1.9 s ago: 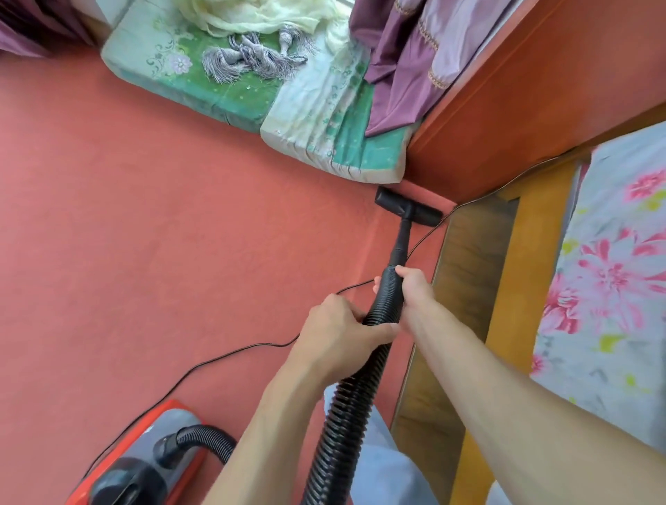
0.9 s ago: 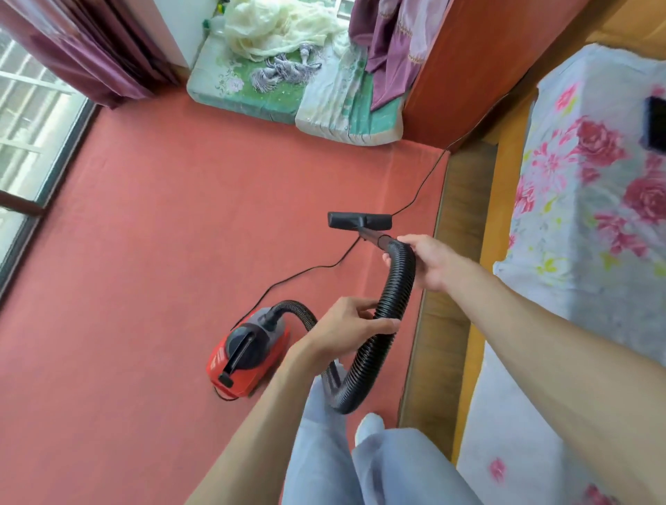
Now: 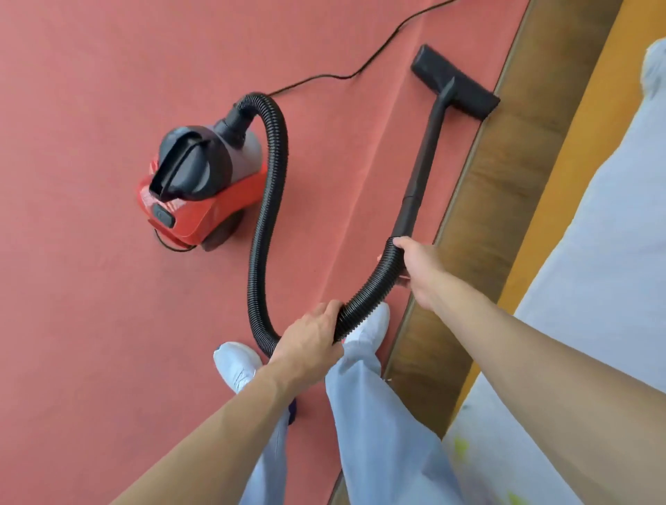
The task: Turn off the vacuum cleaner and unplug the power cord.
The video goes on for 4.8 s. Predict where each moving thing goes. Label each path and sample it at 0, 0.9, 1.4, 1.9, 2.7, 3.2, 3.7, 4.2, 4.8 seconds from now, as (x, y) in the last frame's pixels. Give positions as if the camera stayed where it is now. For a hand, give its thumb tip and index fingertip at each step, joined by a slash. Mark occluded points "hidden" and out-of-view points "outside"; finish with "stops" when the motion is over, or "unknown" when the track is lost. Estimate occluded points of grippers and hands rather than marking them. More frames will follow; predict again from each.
red canister vacuum cleaner: (203, 182) (203, 182) (203, 182) (203, 182) (203, 182) (203, 182) (215, 188) (228, 191) (197, 195)
black vacuum hose with wand and nozzle: (393, 255) (358, 292) (387, 283) stops
left hand: (335, 340)/(347, 308) (291, 329)/(300, 321) (34, 352)/(67, 344) unknown
right hand: (392, 243)/(389, 250) (352, 288)/(351, 290) (249, 297)/(256, 294) unknown

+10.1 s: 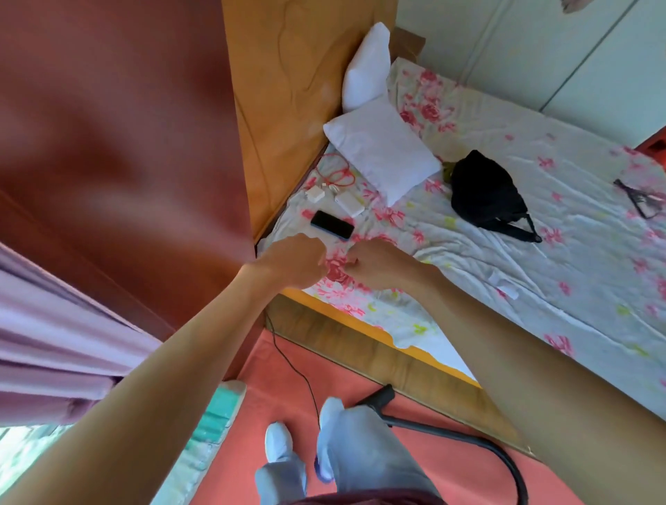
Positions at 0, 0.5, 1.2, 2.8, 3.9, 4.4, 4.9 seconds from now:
black power cord with plug: (305, 380) (305, 380) (305, 380) hidden (244, 303) (281, 320) (318, 307)
left hand: (326, 262)/(318, 265) (314, 205)/(301, 218) (285, 175)/(280, 183) unknown
right hand: (348, 264)/(366, 273) (327, 205)/(336, 209) (299, 172)/(307, 169) unknown

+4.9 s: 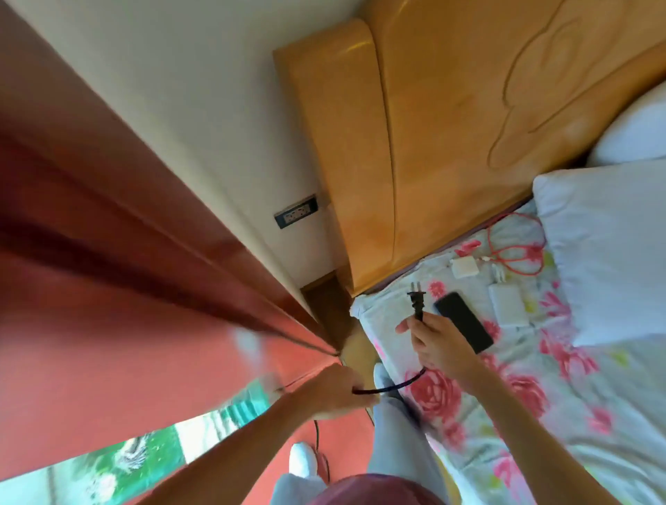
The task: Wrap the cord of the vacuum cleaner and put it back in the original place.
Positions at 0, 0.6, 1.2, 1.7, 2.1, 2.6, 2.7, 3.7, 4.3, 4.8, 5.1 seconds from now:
black power cord with plug: (395, 387) (354, 499) outside outside outside outside outside outside hidden outside outside
left hand: (376, 393)/(348, 399) outside (280, 498)/(277, 486) outside outside outside outside outside unknown
right hand: (411, 319)/(400, 331) (398, 498)/(384, 497) outside outside outside outside outside outside unknown

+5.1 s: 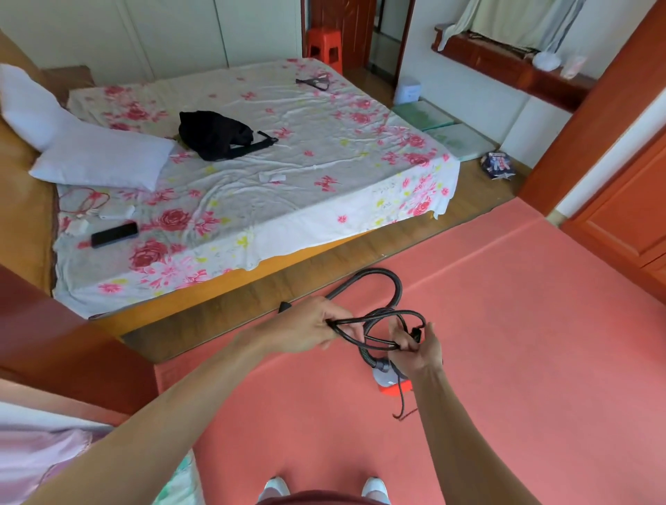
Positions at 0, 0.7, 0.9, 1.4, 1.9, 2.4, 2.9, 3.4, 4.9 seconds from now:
black power cord with plug: (375, 331) (396, 342) (440, 372) (623, 413) outside (572, 349) (513, 282) (506, 253) (502, 261)
left hand: (338, 329)/(356, 339) (360, 320)/(366, 326) (409, 336)/(419, 347) (569, 326)/(616, 380) (639, 337)/(630, 333) (569, 314)/(583, 321) (512, 253)/(530, 264) (488, 235)/(504, 231) (474, 274)/(478, 269)
right hand: (426, 321)/(398, 318) (440, 333)/(431, 330) (488, 358)/(467, 343) outside outside (566, 373)/(570, 374) (519, 292)/(518, 299) (523, 267)/(531, 264) (512, 248)/(517, 247)

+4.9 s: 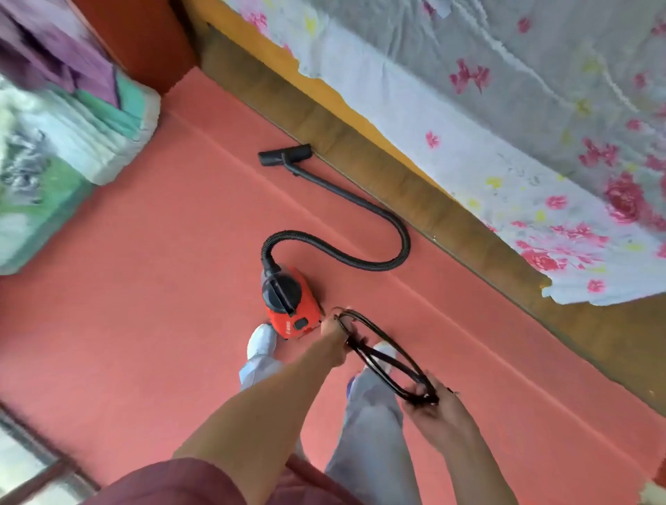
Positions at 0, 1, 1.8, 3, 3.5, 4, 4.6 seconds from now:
black power cord with plug: (385, 359) (329, 400) (297, 357) (293, 327) (258, 326) (277, 293) (274, 294)
left hand: (352, 321)/(354, 321) (309, 431)/(311, 441) (280, 395)/(273, 394) (287, 317)/(297, 307) (266, 317)/(271, 319) (286, 301)/(278, 304) (288, 295)/(279, 298)
right hand: (422, 374)/(421, 380) (341, 373)/(341, 376) (323, 334)/(325, 334) (316, 310)/(312, 314) (317, 303)/(325, 303) (317, 292)/(314, 290) (347, 265)/(351, 248)

